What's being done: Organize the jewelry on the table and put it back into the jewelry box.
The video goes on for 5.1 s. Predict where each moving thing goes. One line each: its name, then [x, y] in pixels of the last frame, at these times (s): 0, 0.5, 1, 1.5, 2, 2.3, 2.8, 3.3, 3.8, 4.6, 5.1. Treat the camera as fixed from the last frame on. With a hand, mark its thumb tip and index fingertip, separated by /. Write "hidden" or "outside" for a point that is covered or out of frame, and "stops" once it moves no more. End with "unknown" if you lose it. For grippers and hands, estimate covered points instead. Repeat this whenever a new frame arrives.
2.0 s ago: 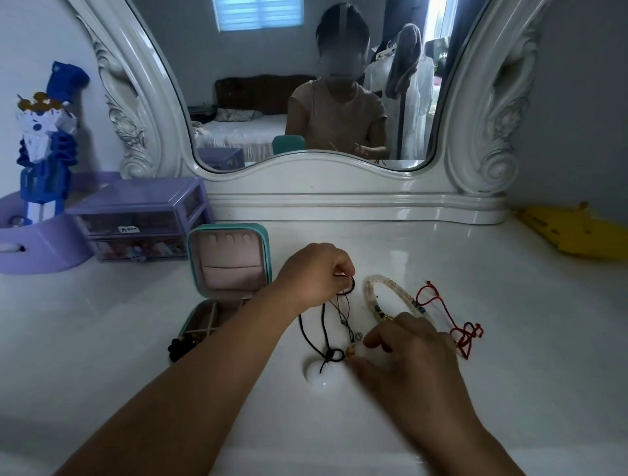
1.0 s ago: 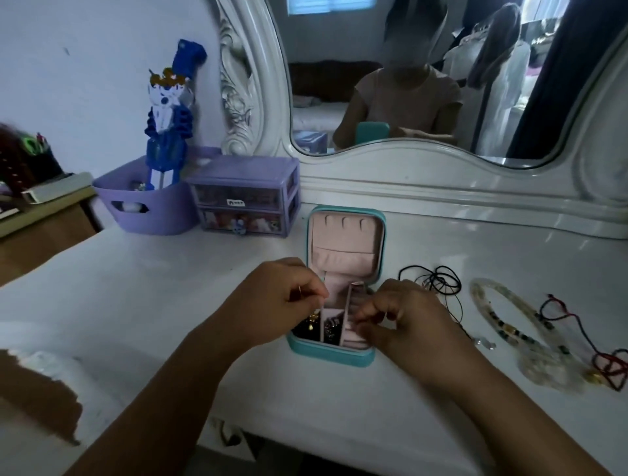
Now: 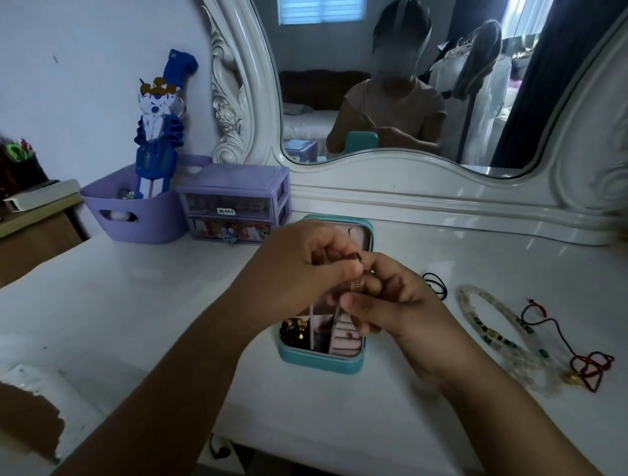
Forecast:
silver chain necklace: [355, 278] [487, 251] outside [620, 351] [605, 348] [608, 347] [621, 351] outside stops
thin brown cord with gold charm: [442, 314] [442, 314] [442, 314] [442, 314] [442, 314] [442, 314] [442, 314] [442, 314] [442, 314] [466, 326] [472, 319]
pale beaded necklace: [505, 339] [505, 339] [505, 339] [505, 339] [505, 339] [505, 339] [505, 339] [495, 319] [503, 328] [498, 328] [510, 352]
left hand: [361, 266]/[363, 260] [445, 243]/[449, 242] outside outside [574, 337]/[578, 335] [467, 290]/[477, 291] [444, 320]/[477, 323] [418, 315]/[451, 307] [411, 314]/[453, 309] [440, 334]/[449, 318] [432, 318]/[445, 309]
right hand: [337, 307]/[330, 275] [522, 261]/[516, 259] [621, 276]/[624, 269] [597, 317]/[587, 309] [619, 307]/[599, 303] [626, 304]/[613, 301] [616, 300]/[607, 295] [515, 360]/[500, 355] [534, 373]/[524, 381] [528, 371]/[520, 381] [479, 368]/[454, 346]

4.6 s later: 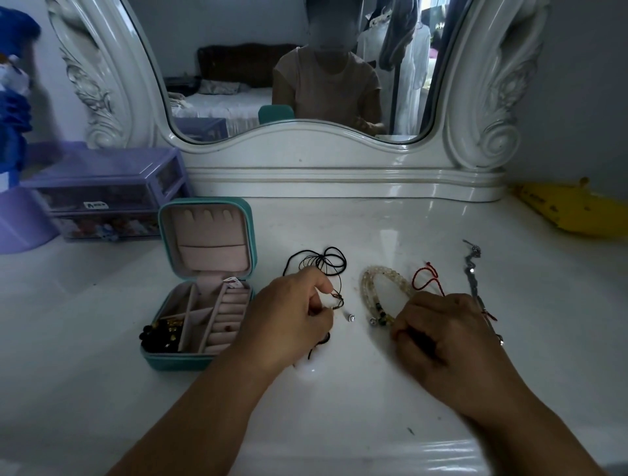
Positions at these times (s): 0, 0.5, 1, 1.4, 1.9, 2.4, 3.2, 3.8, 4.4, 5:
thin brown cord with gold charm: [339, 299] [332, 293] [326, 283] [326, 283] [343, 285] [336, 281] [182, 244] [121, 287] [104, 293] [128, 303]
black cord necklace with white pendant: [318, 267] [318, 267] [312, 294] [319, 284] [284, 269] stops
pale beaded necklace: [384, 294] [397, 315] stops
left hand: [330, 309]/[336, 292] [321, 295]/[330, 284] [355, 342]/[350, 329] [381, 330]/[379, 327] [347, 284]/[337, 281] [346, 265]/[335, 279] [209, 208]/[203, 200] [169, 262]/[172, 256] [169, 276]/[174, 275] [169, 285]/[185, 274]
right hand: [404, 333]/[398, 344] [358, 339]/[340, 319] [372, 334]/[362, 336] [401, 332]/[379, 329] [429, 281]/[417, 282] [373, 259]/[362, 234] [237, 261]/[234, 268] [177, 282]/[161, 279] [194, 280]/[166, 286] [200, 298]/[202, 287]

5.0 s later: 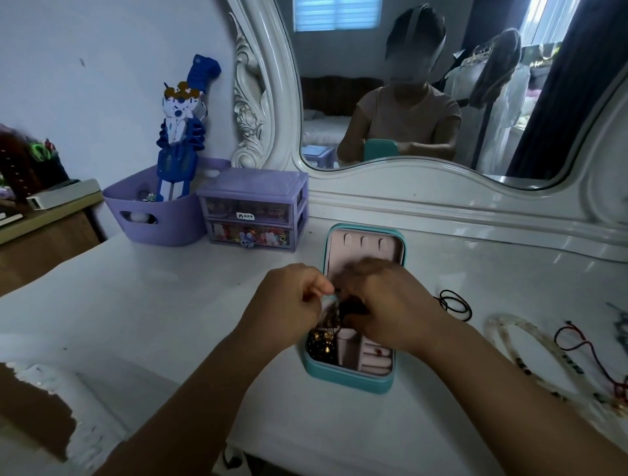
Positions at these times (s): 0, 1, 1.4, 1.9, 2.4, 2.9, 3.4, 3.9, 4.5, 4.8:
red cord with gold charm: [596, 363] [596, 363] [596, 363] [596, 363] [596, 363] [596, 363] [596, 363] [627, 342] [388, 259] [345, 302]
left hand: [319, 298]/[335, 291] [332, 316]/[335, 319] [314, 311]/[320, 301] [336, 315]/[339, 315] [353, 336]/[343, 332] [333, 316]/[328, 316] [391, 297]/[367, 306] [410, 302]/[397, 321] [335, 304]/[331, 315] [319, 306]/[327, 304]
right hand: [347, 316]/[345, 305] [346, 311]/[343, 312] [326, 315]/[322, 316] [363, 292]/[353, 292] [420, 286]/[410, 283] [623, 318]/[617, 317] outside outside [400, 246]/[385, 239] [352, 290]/[344, 293]

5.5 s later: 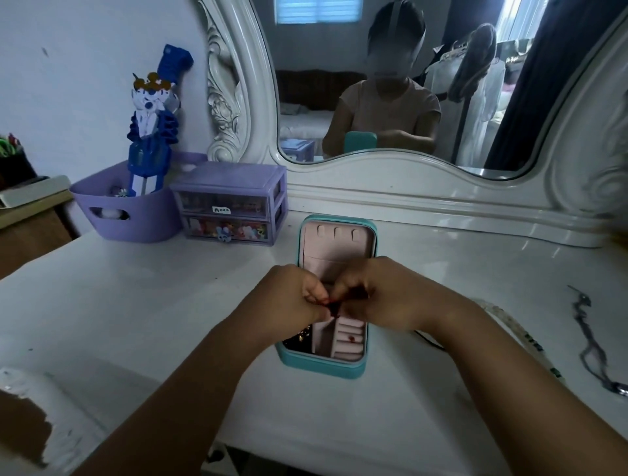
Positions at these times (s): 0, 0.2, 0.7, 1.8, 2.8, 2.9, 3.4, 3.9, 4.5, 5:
silver chain necklace: [592, 343] [592, 343] [592, 343] outside [428, 251] [406, 255] [362, 238] [346, 257] [344, 258] [351, 269]
left hand: [328, 317]/[333, 305] [331, 306]/[341, 306] [336, 301]/[336, 307] [490, 320]/[486, 304] [380, 248]/[392, 255] [374, 261]/[386, 262] [337, 247]/[338, 270] [295, 214]/[309, 229] [331, 255]/[342, 263] [344, 284]/[334, 298]
right hand: [344, 307]/[329, 308] [348, 312]/[342, 308] [447, 302]/[440, 303] [600, 311]/[607, 316] [467, 196]/[459, 204] [431, 193]/[423, 199] [381, 195]/[389, 193] [381, 217]/[380, 204] [359, 249]/[356, 237] [369, 241]/[358, 235]

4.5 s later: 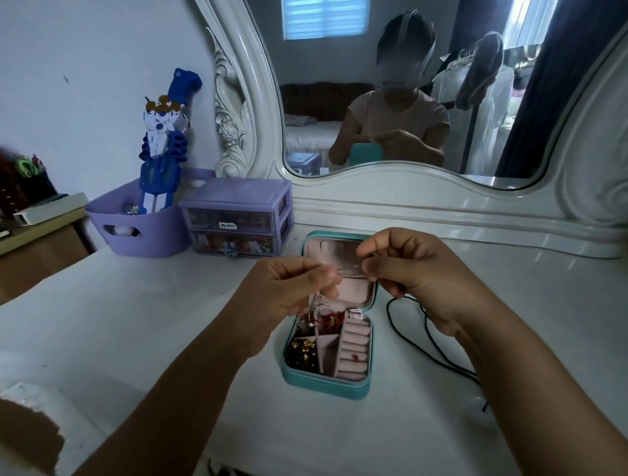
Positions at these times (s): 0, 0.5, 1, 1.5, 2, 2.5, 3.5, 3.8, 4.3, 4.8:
silver chain necklace: [343, 278] [350, 289] [332, 265] [345, 301] [351, 315] [344, 306] [337, 302] [336, 295] [333, 289] [323, 293]
left hand: [331, 274]/[343, 281] [344, 305]/[334, 318] [329, 303]/[347, 257] [343, 312]/[343, 318] [343, 293]/[354, 303] [331, 264]/[339, 277] [334, 321]/[330, 330] [333, 313]/[355, 319] [332, 302]/[332, 290] [323, 272]/[324, 282]
right hand: [361, 267]/[356, 255] [371, 258]/[360, 253] [367, 265]/[359, 268] [354, 297]/[351, 300] [354, 299]/[352, 299] [344, 297]/[350, 295] [335, 317]/[316, 265] [331, 299]/[315, 259] [346, 292]/[322, 265] [322, 283]/[324, 292]

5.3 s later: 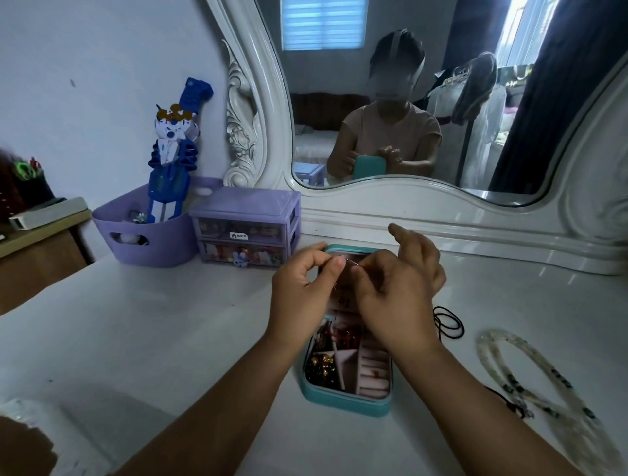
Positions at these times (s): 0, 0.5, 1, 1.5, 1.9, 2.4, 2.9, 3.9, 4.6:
silver chain necklace: [346, 280] [341, 281] [341, 285] [340, 292] [338, 293] [335, 291] [336, 295] [336, 295] hidden
pale beaded necklace: [542, 396] [542, 396] [542, 396] [542, 396] [542, 396] [542, 396] [557, 398] [590, 404] [564, 384]
teal jewelry box: [350, 329] [348, 333] [347, 337] [347, 338] [346, 339] [348, 339] [349, 339] [373, 342] [373, 342]
left hand: [340, 260]/[342, 268] [337, 260]/[331, 269] [333, 255]/[321, 274] [333, 260]/[321, 277] [330, 261]/[316, 282] [334, 272]/[315, 286] [301, 255]/[307, 263] [541, 423]/[526, 411] [389, 264]/[385, 251]
right hand: [354, 269]/[357, 274] [348, 269]/[353, 274] [349, 266]/[354, 277] [349, 270]/[358, 281] [352, 272]/[358, 282] [349, 286]/[351, 285] [413, 272]/[402, 266] [546, 403]/[544, 397] [498, 372]/[508, 378]

